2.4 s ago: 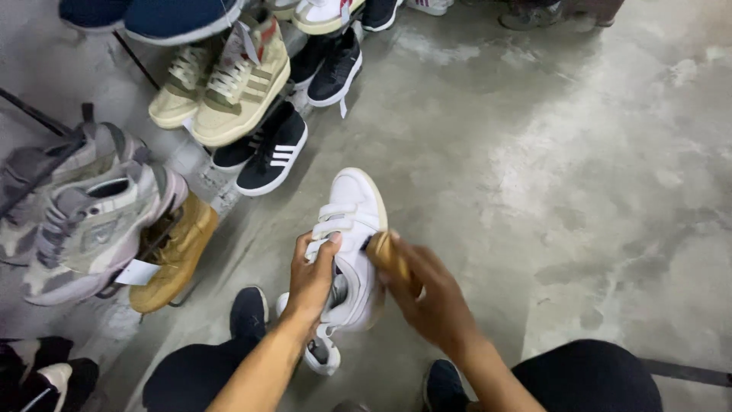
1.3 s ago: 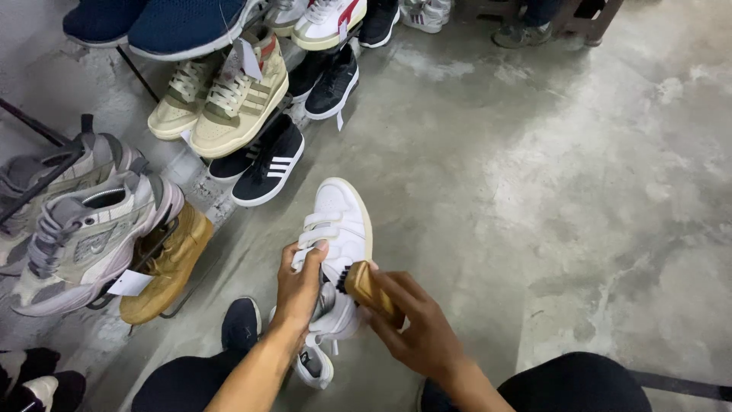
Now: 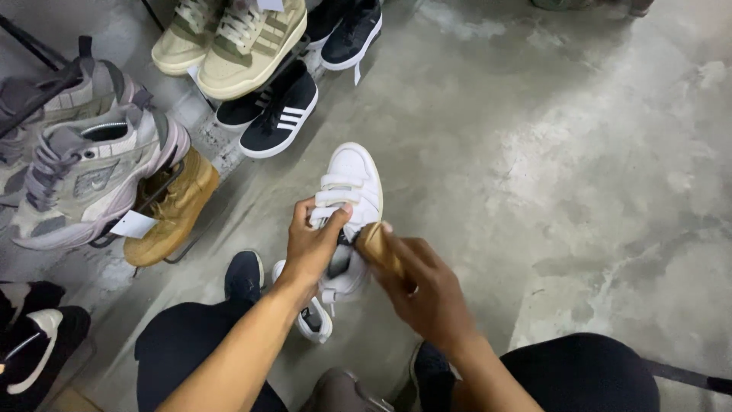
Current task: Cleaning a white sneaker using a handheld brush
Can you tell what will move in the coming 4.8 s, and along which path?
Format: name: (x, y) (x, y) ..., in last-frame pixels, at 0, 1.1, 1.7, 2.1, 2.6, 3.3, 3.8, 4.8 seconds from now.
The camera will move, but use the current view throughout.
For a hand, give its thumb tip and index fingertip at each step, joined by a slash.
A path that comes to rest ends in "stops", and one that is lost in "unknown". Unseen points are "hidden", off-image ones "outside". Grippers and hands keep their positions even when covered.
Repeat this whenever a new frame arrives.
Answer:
white velcro-strap sneaker: (350, 217) (339, 210) (326, 206) (328, 206) (325, 207) (327, 203) (348, 207) (364, 222)
wooden shoe brush: (380, 251) (375, 259) (361, 271) (362, 268) (371, 261) (381, 253) (393, 248) (411, 231)
left hand: (346, 209)/(330, 201) (337, 188)/(321, 198) (317, 178)/(307, 192) (312, 182)/(302, 195) (302, 183)/(298, 202) (315, 185)/(303, 194) (342, 197)/(329, 196) (363, 222)/(345, 211)
right hand: (377, 272)/(385, 227) (368, 276)/(378, 231) (362, 294)/(365, 253) (354, 288)/(367, 241) (367, 278)/(378, 231) (372, 268)/(390, 226) (383, 260)/(402, 220) (402, 246)/(425, 205)

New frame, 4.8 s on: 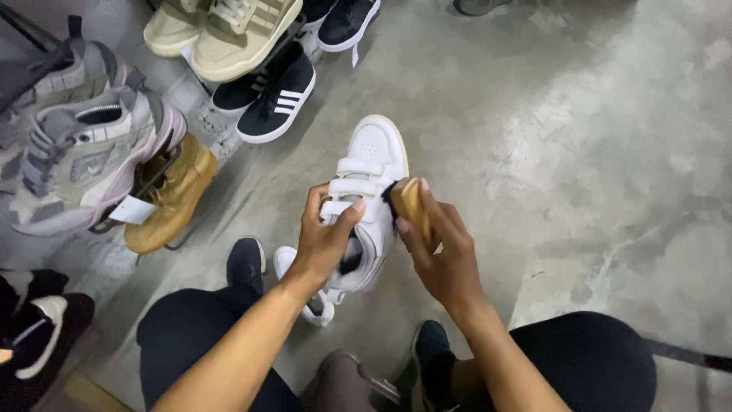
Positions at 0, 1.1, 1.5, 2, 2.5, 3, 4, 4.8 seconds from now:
white velcro-strap sneaker: (365, 203) (386, 211) (387, 211) (384, 212) (382, 214) (380, 209) (363, 216) (300, 238)
wooden shoe brush: (412, 211) (455, 186) (452, 183) (436, 189) (419, 201) (422, 196) (445, 199) (399, 269)
left hand: (364, 202)/(346, 191) (388, 250)/(368, 195) (389, 256)/(373, 198) (390, 256)/(375, 194) (387, 254)/(374, 196) (383, 253)/(369, 193) (361, 264)/(356, 202) (301, 295)/(289, 220)
right hand: (403, 226)/(426, 184) (441, 197)/(472, 163) (441, 196)/(464, 168) (426, 206)/(445, 173) (409, 220)/(427, 186) (417, 217)/(432, 181) (442, 199)/(477, 178) (389, 275)/(408, 267)

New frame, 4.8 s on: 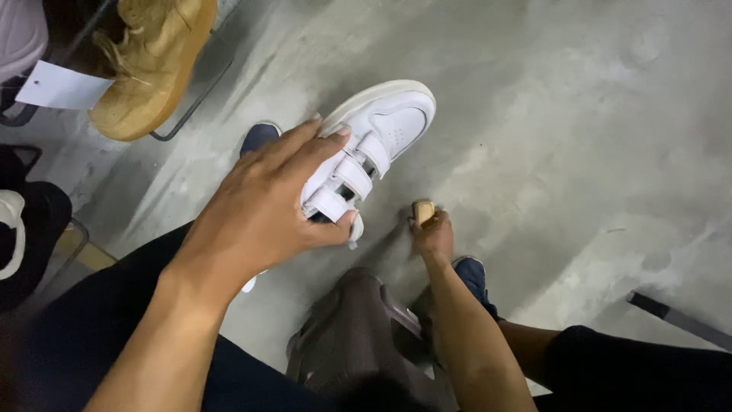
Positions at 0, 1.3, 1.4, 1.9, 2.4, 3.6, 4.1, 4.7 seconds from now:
white velcro-strap sneaker: (355, 158) (357, 154) (347, 141) (238, 108) (279, 109) (374, 113) (386, 120) (404, 121)
wooden shoe brush: (423, 215) (393, 250) (393, 250) (424, 194) (429, 183) (439, 165) (431, 204) (443, 190)
left hand: (348, 224)/(343, 135) (349, 125)/(301, 135) (343, 122)/(304, 123) (203, 95)/(257, 85) (249, 91)/(262, 84) (403, 93)/(340, 85) (415, 95)/(353, 94) (436, 100)/(384, 97)
right hand: (411, 220)/(431, 214) (448, 216)/(430, 196) (452, 217)/(416, 190) (418, 198)/(438, 195) (425, 185)/(437, 180) (420, 176)/(448, 132) (426, 221)/(435, 177) (434, 206)/(450, 165)

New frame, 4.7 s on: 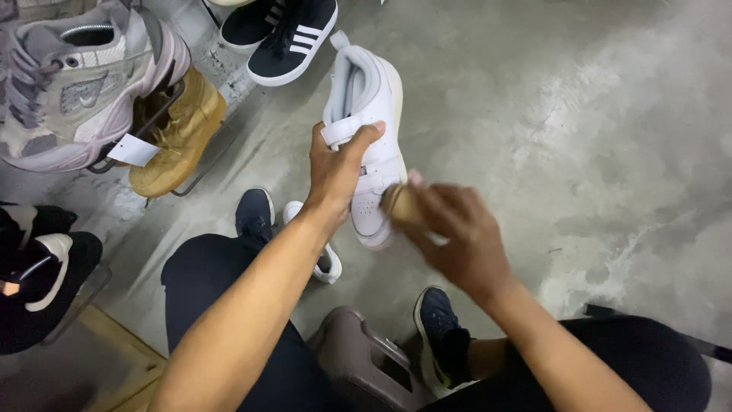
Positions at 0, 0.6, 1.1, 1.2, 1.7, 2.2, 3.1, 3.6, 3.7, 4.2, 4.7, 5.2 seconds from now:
white velcro-strap sneaker: (368, 143) (358, 139) (337, 144) (333, 142) (334, 141) (326, 138) (373, 145) (373, 151) (368, 148) (355, 112) (326, 90) (324, 88)
wooden shoe brush: (407, 206) (399, 212) (381, 229) (380, 215) (406, 191) (395, 211) (408, 201) (416, 200) (395, 225) (392, 191) (350, 198) (358, 134)
left hand: (391, 123)/(351, 121) (375, 110)/(342, 116) (361, 116)/(317, 125) (362, 121)/(306, 127) (357, 119)/(303, 125) (348, 106)/(298, 119) (355, 112)/(344, 118) (360, 113)/(353, 121) (350, 107)/(349, 120) (334, 74)/(329, 79) (285, 60)/(291, 47) (293, 52)/(290, 27)
right hand: (404, 221)/(411, 182) (398, 229)/(401, 188) (385, 244)/(375, 203) (384, 228)/(382, 199) (398, 201)/(414, 161) (394, 234)/(397, 188) (409, 220)/(421, 165) (409, 217)/(428, 171) (391, 244)/(401, 205) (390, 212)/(400, 163) (356, 225)/(351, 176) (353, 160)/(370, 101)

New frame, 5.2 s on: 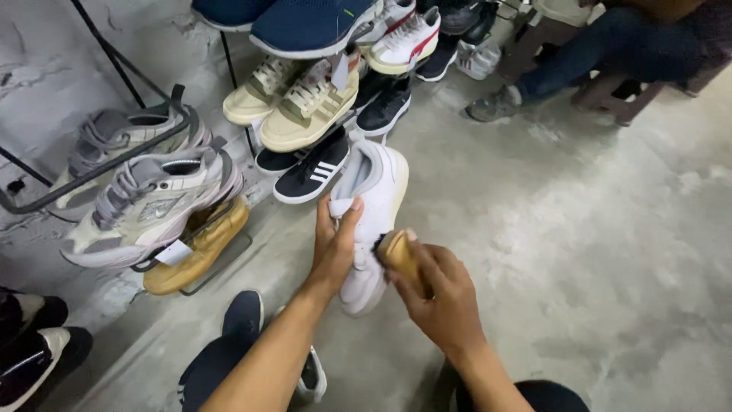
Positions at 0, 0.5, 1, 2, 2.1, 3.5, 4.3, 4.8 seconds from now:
white velcro-strap sneaker: (372, 222) (384, 216) (388, 222) (380, 225) (385, 229) (392, 239) (394, 250) (404, 254)
wooden shoe brush: (401, 259) (417, 252) (412, 258) (415, 269) (416, 261) (414, 260) (433, 249) (439, 251)
left hand: (357, 199)/(347, 178) (376, 197)/(360, 180) (380, 205)/(362, 191) (373, 205)/(351, 191) (379, 209)/(359, 197) (391, 208)/(372, 203) (376, 215)/(372, 217) (387, 222)/(382, 219)
right hand: (390, 276)/(409, 235) (407, 269)/(430, 230) (402, 277)/(421, 234) (408, 282)/(421, 242) (409, 273)/(425, 235) (409, 276)/(419, 236) (431, 260)/(445, 227) (436, 263)/(457, 230)

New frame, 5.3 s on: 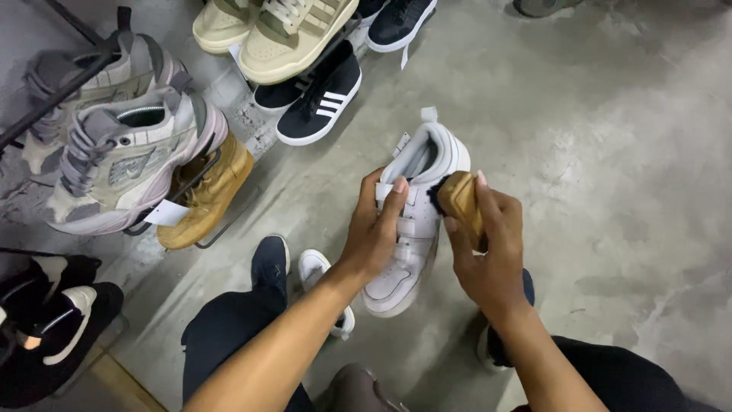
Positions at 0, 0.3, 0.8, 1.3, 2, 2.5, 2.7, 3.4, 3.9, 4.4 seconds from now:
wooden shoe brush: (461, 206) (455, 210) (462, 197) (452, 203) (459, 204) (465, 199) (435, 219) (462, 202) (442, 226) (421, 251)
left hand: (407, 177)/(400, 165) (406, 181)/(394, 166) (405, 178)/(394, 167) (405, 181)/(395, 168) (388, 173)/(381, 156) (391, 179)/(390, 168) (399, 180)/(395, 167) (398, 188)/(395, 174) (388, 181)/(398, 176) (375, 179)/(391, 180)
right hand: (454, 218)/(484, 179) (449, 223)/(472, 184) (453, 209)/(483, 172) (440, 220)/(467, 180) (450, 216)/(478, 178) (460, 209)/(487, 168) (430, 232)/(447, 190) (453, 211)/(481, 173) (434, 242)/(458, 198) (413, 270)/(427, 225)

